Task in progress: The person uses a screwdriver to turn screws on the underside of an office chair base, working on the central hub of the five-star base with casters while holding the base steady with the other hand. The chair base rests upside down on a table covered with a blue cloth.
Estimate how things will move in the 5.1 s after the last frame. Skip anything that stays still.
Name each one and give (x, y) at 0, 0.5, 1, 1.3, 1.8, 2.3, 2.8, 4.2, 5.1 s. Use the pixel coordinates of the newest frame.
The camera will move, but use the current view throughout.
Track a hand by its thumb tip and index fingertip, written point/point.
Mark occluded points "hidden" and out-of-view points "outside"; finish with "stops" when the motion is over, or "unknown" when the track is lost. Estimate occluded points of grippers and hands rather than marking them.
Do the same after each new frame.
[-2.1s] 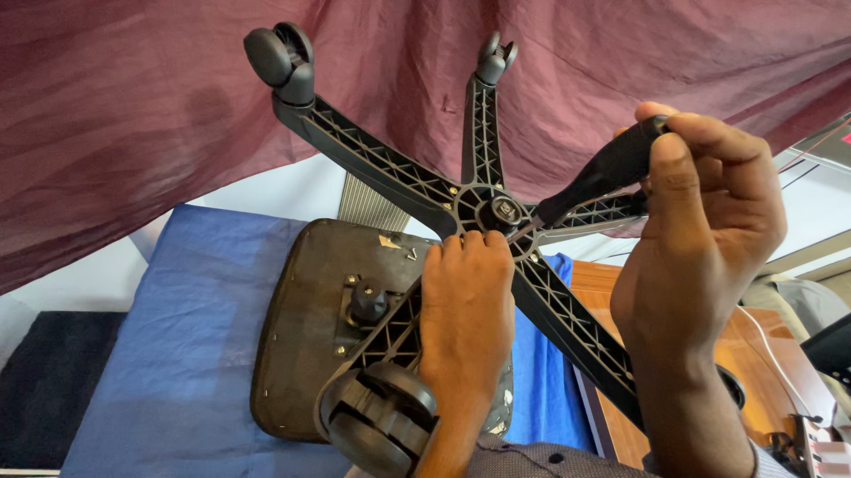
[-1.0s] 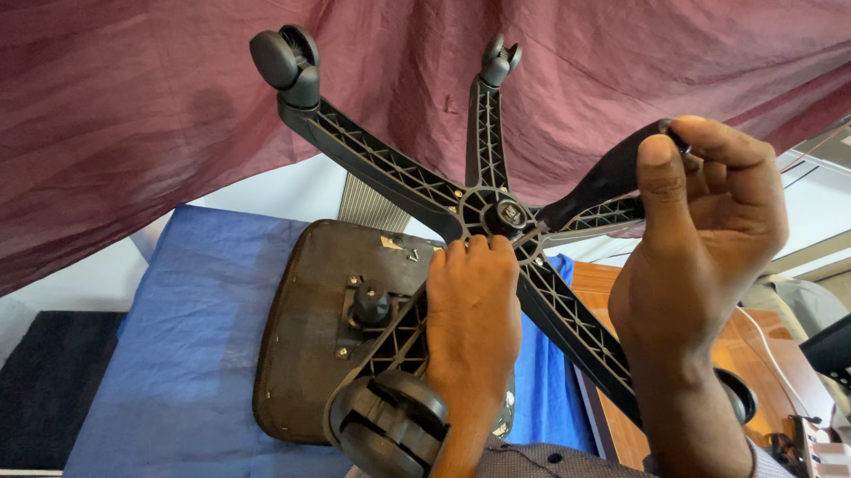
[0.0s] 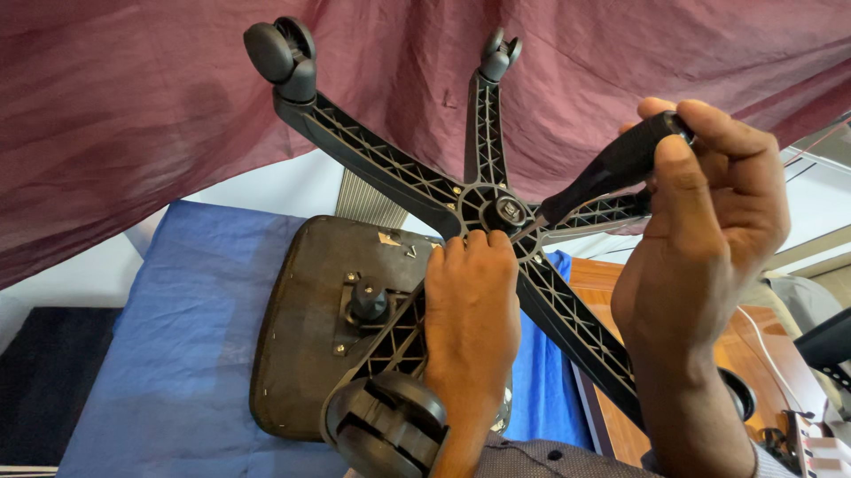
black-handled screwdriver: (601, 177) (601, 178) (600, 182) (604, 187) (602, 181) (599, 178) (603, 180) (601, 187) (606, 198)
right hand: (672, 155)/(691, 130) (681, 156)/(690, 131) (681, 157)/(693, 139) (677, 154)/(690, 153) (687, 149)/(692, 135) (657, 153)/(683, 121) (672, 152)/(692, 133) (677, 158)/(691, 139) (662, 171)/(688, 163)

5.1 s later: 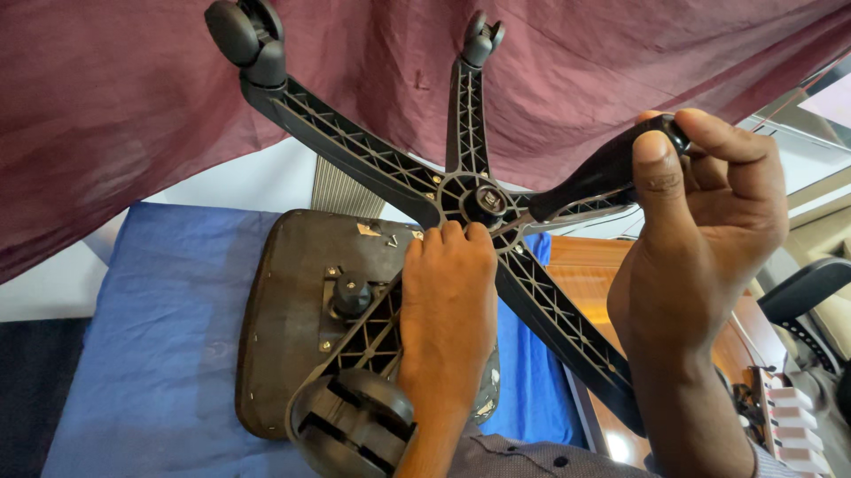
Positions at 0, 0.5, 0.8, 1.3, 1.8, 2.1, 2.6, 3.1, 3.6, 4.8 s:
black-handled screwdriver: (592, 177) (590, 175) (584, 158) (577, 158) (578, 162) (585, 173) (580, 167) (586, 165) stops
right hand: (651, 144)/(680, 134) (649, 137)/(678, 130) (655, 133)/(675, 102) (655, 132)/(667, 101) (654, 126)/(667, 108) (662, 131)/(672, 137) (664, 134)/(672, 133) (662, 131)/(692, 108) (654, 125)/(673, 127) (644, 121)/(673, 105)

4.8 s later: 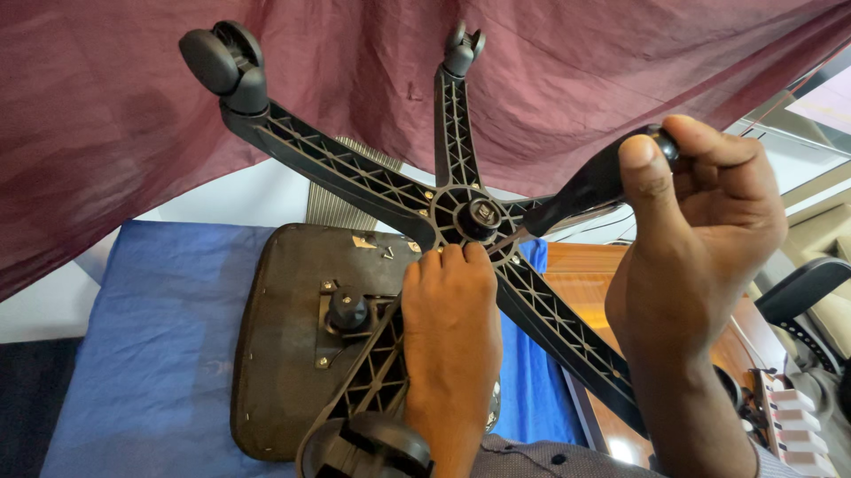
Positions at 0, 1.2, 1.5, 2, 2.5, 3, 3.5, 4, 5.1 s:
left hand: (477, 290)/(475, 276) (473, 284)/(472, 268) (472, 286)/(474, 270) (475, 284)/(474, 271) (471, 286)/(476, 269) (471, 293)/(478, 277) (475, 291)/(477, 274) (474, 283)/(477, 272) (479, 270)/(483, 269)
right hand: (638, 145)/(667, 129) (661, 149)/(671, 130) (666, 141)/(665, 135) (665, 146)/(668, 144) (655, 150)/(663, 140) (656, 131)/(665, 133) (662, 139)/(669, 140) (669, 149)/(677, 150) (677, 154)/(698, 130)

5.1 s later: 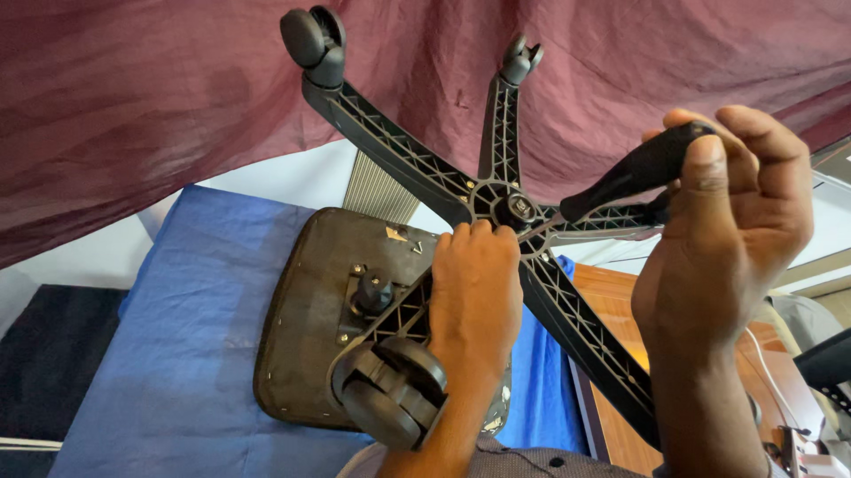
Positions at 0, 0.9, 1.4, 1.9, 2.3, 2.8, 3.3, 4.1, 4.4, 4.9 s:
black-handled screwdriver: (620, 181) (621, 174) (626, 171) (628, 173) (629, 173) (632, 180) (634, 174) (632, 185) (635, 182) (639, 187)
left hand: (502, 258)/(506, 258) (502, 251)/(508, 250) (507, 251)/(511, 249) (504, 253)/(511, 250) (507, 245)/(513, 249) (507, 256)/(513, 250) (509, 245)/(516, 248) (510, 241)/(516, 243) (510, 238)/(516, 238) (505, 243)/(513, 248)
right hand: (703, 159)/(725, 139) (703, 136)/(725, 123) (716, 140)/(739, 125) (710, 144)/(728, 129) (707, 136)/(717, 129) (694, 151)/(727, 138) (711, 149)/(726, 131) (711, 163)/(720, 149) (719, 166)/(720, 148) (735, 177)/(727, 157)

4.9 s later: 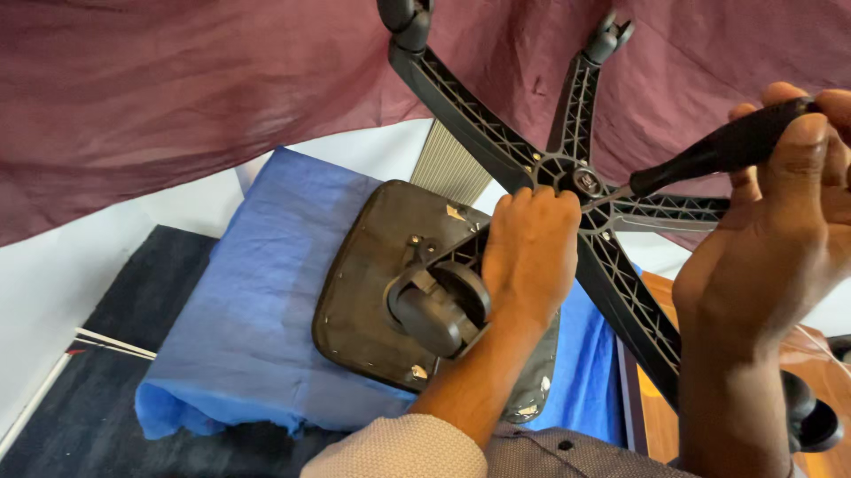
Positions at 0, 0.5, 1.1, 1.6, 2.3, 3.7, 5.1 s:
black-handled screwdriver: (698, 158) (702, 160) (694, 167) (691, 163) (721, 151) (699, 171) (686, 158)
left hand: (560, 220)/(567, 226) (571, 217)/(574, 230) (572, 216)/(572, 225) (567, 223)/(573, 210) (421, 252)/(430, 232) (548, 223)/(559, 216) (561, 226)/(569, 223)
right hand: (803, 148)/(799, 128) (810, 149)/(774, 140) (788, 152)/(794, 128) (807, 129)/(819, 109) (783, 126)/(816, 98) (767, 147)/(813, 121) (792, 99)/(793, 101)

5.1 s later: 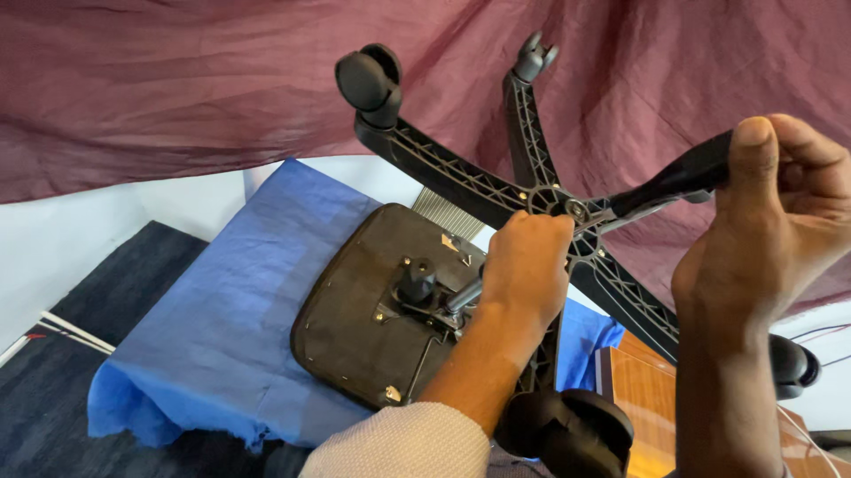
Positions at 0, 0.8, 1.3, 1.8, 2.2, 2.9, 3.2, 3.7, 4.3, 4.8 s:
black-handled screwdriver: (668, 182) (671, 177) (673, 174) (672, 171) (664, 167) (665, 176) (663, 178) (657, 163) (658, 170) (656, 175)
left hand: (552, 245)/(560, 243) (543, 270)/(556, 250) (549, 270)/(562, 249) (549, 264)/(561, 245) (554, 255)/(559, 249) (549, 259)/(560, 239) (552, 253)/(564, 245) (553, 254)/(560, 250) (546, 258)/(561, 246) (550, 251)/(557, 250)
right hand: (756, 137)/(758, 140) (754, 134)/(770, 122) (769, 141)/(792, 128) (757, 151)/(776, 137) (770, 132)/(780, 120) (763, 147)/(766, 141) (738, 148)/(748, 145) (748, 132)/(761, 123) (752, 138)/(759, 133) (750, 146)/(757, 140)

